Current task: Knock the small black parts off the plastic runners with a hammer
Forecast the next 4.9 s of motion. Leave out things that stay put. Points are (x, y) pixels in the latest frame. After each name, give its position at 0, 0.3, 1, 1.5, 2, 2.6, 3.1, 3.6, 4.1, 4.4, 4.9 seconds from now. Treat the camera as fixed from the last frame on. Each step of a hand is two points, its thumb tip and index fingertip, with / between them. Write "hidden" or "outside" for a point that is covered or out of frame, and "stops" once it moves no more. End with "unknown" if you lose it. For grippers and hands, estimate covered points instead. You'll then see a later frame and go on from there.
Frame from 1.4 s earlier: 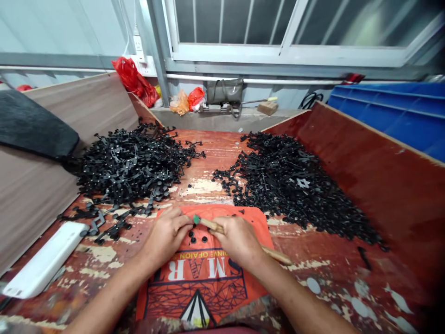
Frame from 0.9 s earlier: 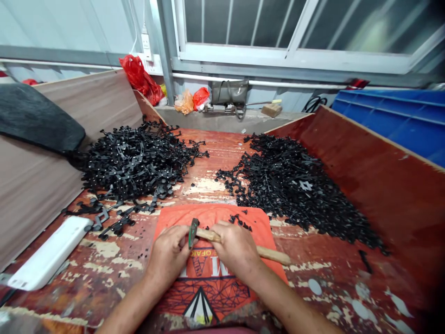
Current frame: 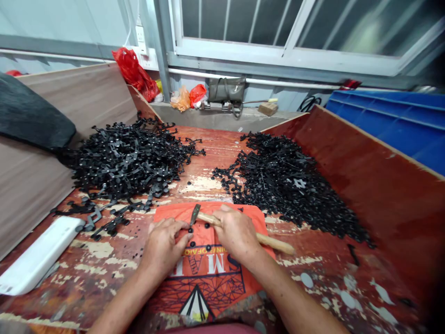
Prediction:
wooden-handled hammer with green head: (236, 230) (284, 238) (232, 223) (271, 251) (254, 258) (266, 239) (241, 230) (239, 228) (238, 237) (274, 194) (272, 182)
left hand: (188, 232)/(189, 230) (210, 223)/(211, 225) (181, 237)/(175, 248) (186, 218)/(186, 224) (226, 215)/(231, 220) (220, 213)/(222, 216) (179, 206)/(181, 209) (172, 220)/(176, 225) (187, 229)/(187, 231) (189, 231)/(189, 222) (187, 244)/(189, 239)
right hand: (218, 218)/(217, 225) (256, 220)/(253, 227) (209, 219)/(213, 224) (241, 239)/(238, 247) (243, 250)/(227, 251) (246, 229)/(235, 222) (224, 223)/(221, 229) (217, 222)/(214, 229) (217, 230)/(214, 235) (255, 181)/(250, 181) (252, 171)/(254, 167)

